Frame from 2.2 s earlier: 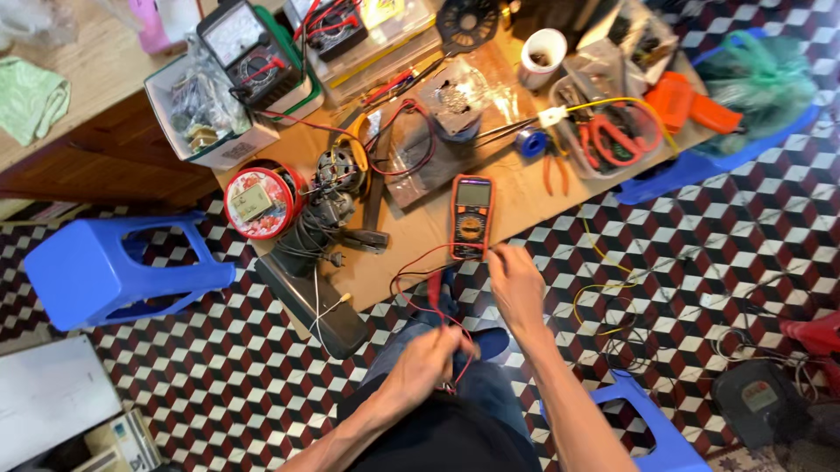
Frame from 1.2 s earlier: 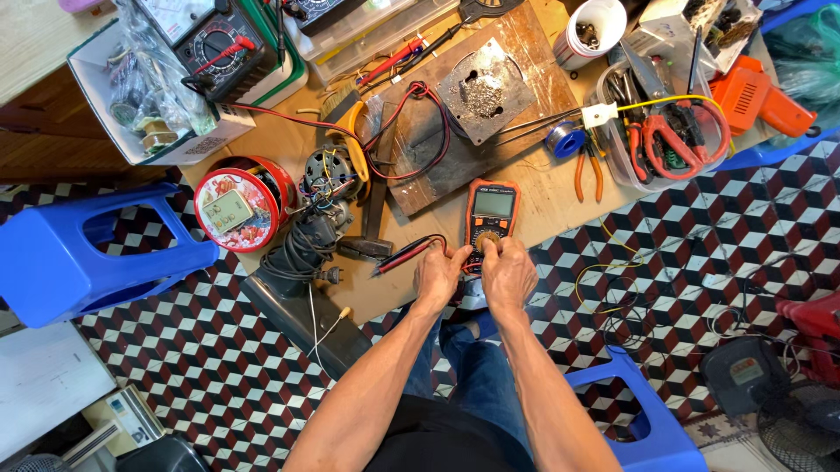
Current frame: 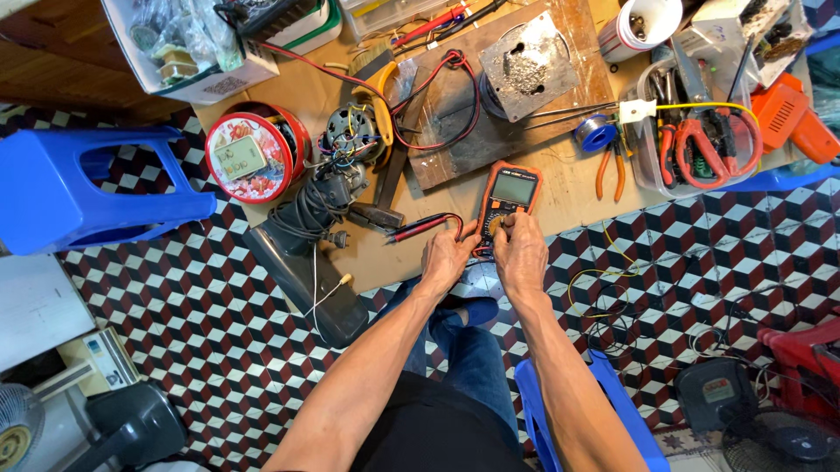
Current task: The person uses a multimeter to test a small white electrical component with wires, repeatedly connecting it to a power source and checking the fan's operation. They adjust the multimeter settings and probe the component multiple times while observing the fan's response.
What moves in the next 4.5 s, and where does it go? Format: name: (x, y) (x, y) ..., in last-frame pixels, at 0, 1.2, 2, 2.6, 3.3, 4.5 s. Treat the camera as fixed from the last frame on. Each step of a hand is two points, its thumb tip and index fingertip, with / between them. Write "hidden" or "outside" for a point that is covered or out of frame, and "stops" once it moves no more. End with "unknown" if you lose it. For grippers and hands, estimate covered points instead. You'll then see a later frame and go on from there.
orange digital multimeter: (507, 207) (502, 206) (502, 205) (513, 227) stops
red test probe with lead: (415, 232) (415, 232) (415, 232) (544, 364) (624, 450) (562, 239)
black test probe with lead: (415, 226) (415, 226) (415, 226) (540, 380) hidden (562, 241)
left hand: (482, 233)/(477, 217) (473, 236)/(470, 222) (471, 237)/(472, 224) (479, 430)/(473, 421) outside (600, 250)/(590, 253)
right hand: (498, 224)/(509, 217) (493, 230)/(503, 223) (495, 240)/(490, 232) (574, 377)/(543, 374) outside (645, 250)/(652, 244)

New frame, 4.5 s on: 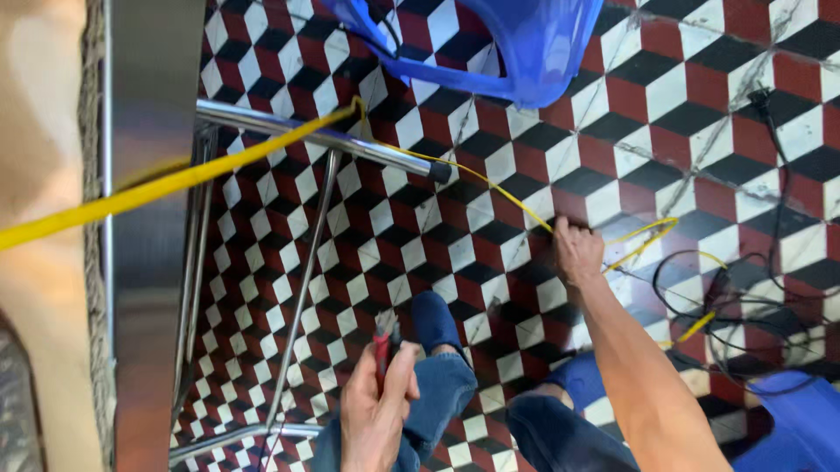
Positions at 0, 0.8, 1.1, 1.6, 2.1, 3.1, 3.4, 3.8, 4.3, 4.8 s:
red test probe with lead: (381, 354) outside outside outside hidden hidden hidden hidden hidden hidden
black test probe with lead: (394, 349) outside outside hidden hidden hidden hidden hidden hidden hidden

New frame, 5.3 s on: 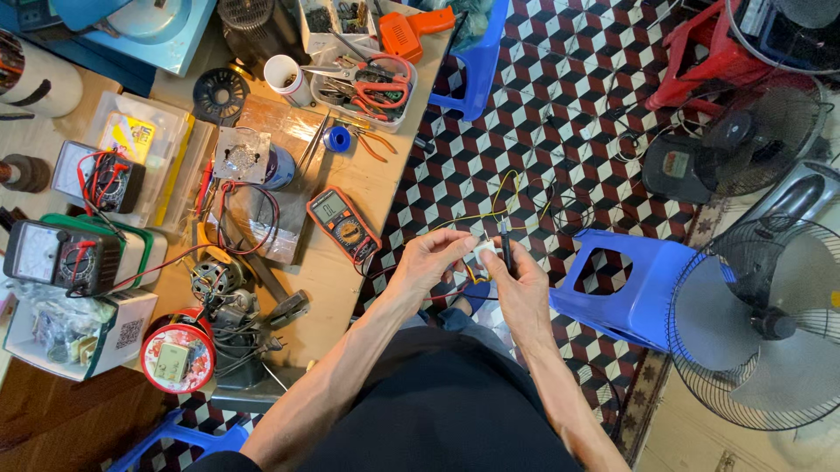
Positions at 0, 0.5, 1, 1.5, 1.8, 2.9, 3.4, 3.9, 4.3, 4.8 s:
red test probe with lead: (446, 265) (443, 246) (446, 250) (448, 278) (453, 278) (451, 256) (464, 278) (431, 240) (473, 241) (544, 286)
black test probe with lead: (507, 252) (504, 251) (487, 250) (491, 255) (492, 261) (491, 280) (503, 277) (561, 262) (524, 266) (575, 297)
white plug with yellow wire: (484, 252) (475, 245) (475, 252) (473, 266) (478, 272) (476, 267) (491, 276) (454, 223) (502, 246) (568, 296)
left hand: (469, 244)/(474, 243) (468, 236)/(468, 234) (469, 241)/(465, 236) (470, 247)/(472, 247) (472, 250)/(475, 251) (474, 252)/(473, 252) (486, 256)/(488, 259) (442, 215)/(447, 215) (496, 239)/(493, 231) (573, 289)/(569, 278)
right hand: (486, 252)/(486, 242) (509, 256)/(503, 237) (490, 257)/(484, 236) (495, 261)/(487, 245) (502, 257)/(490, 247) (499, 269)/(488, 255) (518, 256)/(521, 246) (583, 246)/(585, 240) (523, 255)/(519, 237) (583, 300)/(582, 289)

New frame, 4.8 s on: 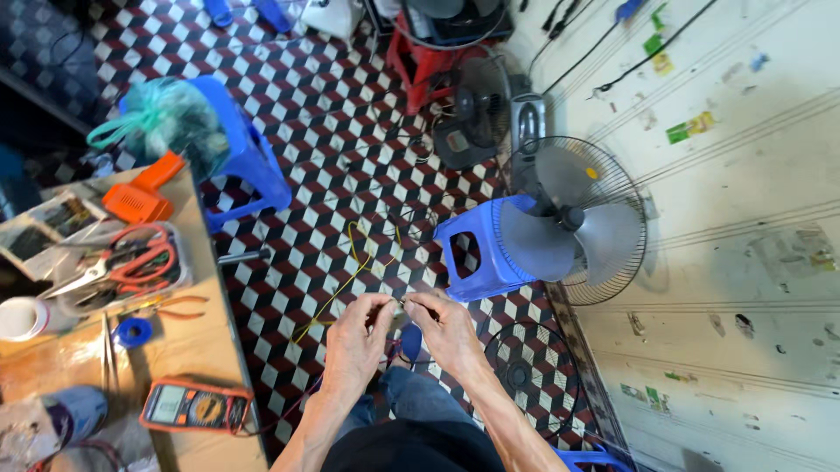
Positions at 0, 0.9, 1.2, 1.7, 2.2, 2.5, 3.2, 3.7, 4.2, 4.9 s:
red test probe with lead: (373, 323) (296, 268) (274, 245) (336, 226) (393, 209) (424, 200) hidden hidden hidden hidden
black test probe with lead: (406, 309) hidden hidden hidden hidden (422, 219) (473, 160) (477, 161) (451, 162) (443, 165)
white plug with yellow wire: (398, 315) (295, 244) (228, 211) (189, 267) (323, 238) (437, 232) (483, 160) (485, 161) (460, 163) (453, 165)
left hand: (394, 308)/(387, 301) (270, 250)/(276, 251) (217, 231)/(223, 230) (177, 292)/(180, 285) (348, 246)/(338, 253) (474, 222)/(463, 231) (489, 116)/(483, 123) (499, 115)/(485, 128) (511, 121)/(506, 128) (487, 122)/(492, 123)
right hand: (411, 308)/(408, 299) (336, 190)/(327, 193) (241, 206)/(242, 210) (180, 253)/(175, 259) (326, 233)/(331, 221) (445, 217)/(442, 215) (482, 146)/(472, 153) (487, 149)/(479, 154) (460, 149)/(450, 152) (454, 152)/(445, 157)

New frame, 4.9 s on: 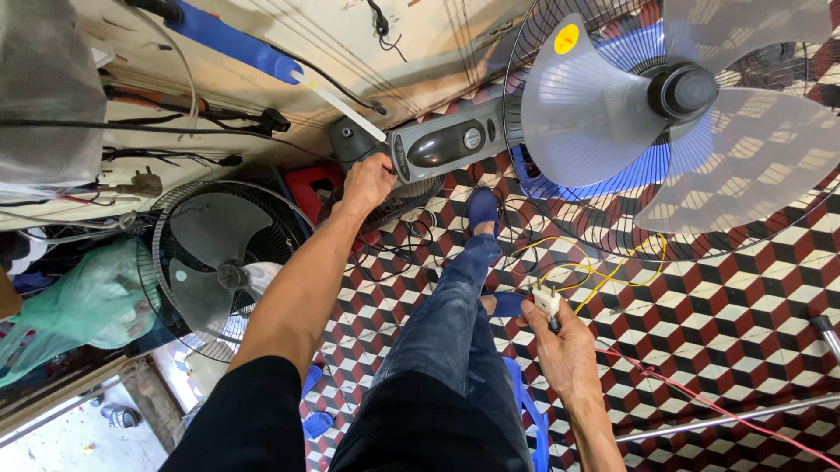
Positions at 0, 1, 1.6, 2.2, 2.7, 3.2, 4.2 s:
red test probe with lead: hidden hidden (583, 457) outside outside outside outside
black test probe with lead: (554, 324) (553, 329) (630, 464) outside outside outside outside
white plug with yellow wire: (546, 302) (546, 308) (636, 437) outside outside outside outside
left hand: (393, 177)/(390, 167) (392, 183)/(389, 174) (624, 430)/(639, 432) outside outside outside outside
right hand: (527, 305)/(526, 306) (525, 310)/(525, 306) (609, 431)/(588, 427) outside outside outside outside

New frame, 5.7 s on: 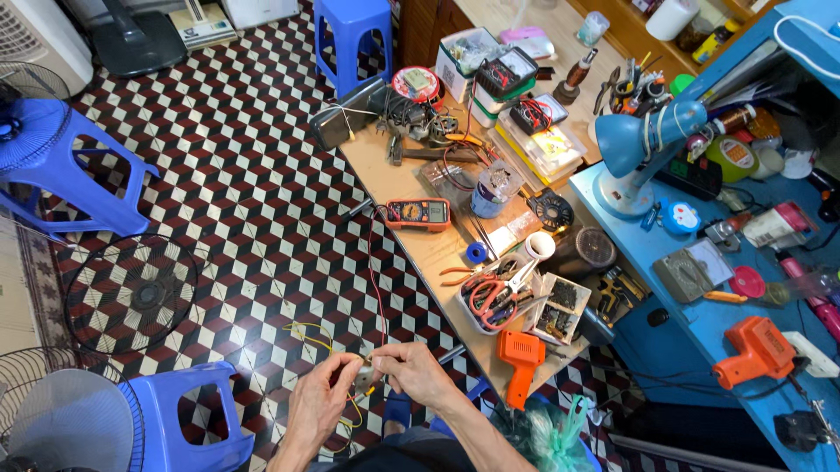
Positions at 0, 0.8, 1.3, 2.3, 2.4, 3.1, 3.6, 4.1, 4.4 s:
red test probe with lead: (377, 363) (370, 364) (367, 356) (368, 352) (368, 349) (366, 271) (363, 275) (366, 274) (369, 272)
white plug with yellow wire: (365, 376) (360, 377) (358, 374) (358, 369) (359, 364) (354, 285) (350, 280) (352, 279) (355, 276)
left hand: (355, 363)/(354, 362) (352, 365)/(354, 366) (350, 360)/(349, 362) (351, 354)/(351, 355) (352, 348)/(350, 352) (354, 265)/(357, 269) (351, 261)/(355, 271) (356, 260)/(358, 271) (359, 258)/(361, 268)
right hand: (378, 361)/(369, 363) (374, 361)/(364, 363) (370, 358)/(361, 362) (370, 352)/(360, 355) (373, 349)/(361, 349) (374, 279)/(365, 276) (369, 277)/(366, 273) (371, 276)/(368, 273) (376, 275)/(371, 273)

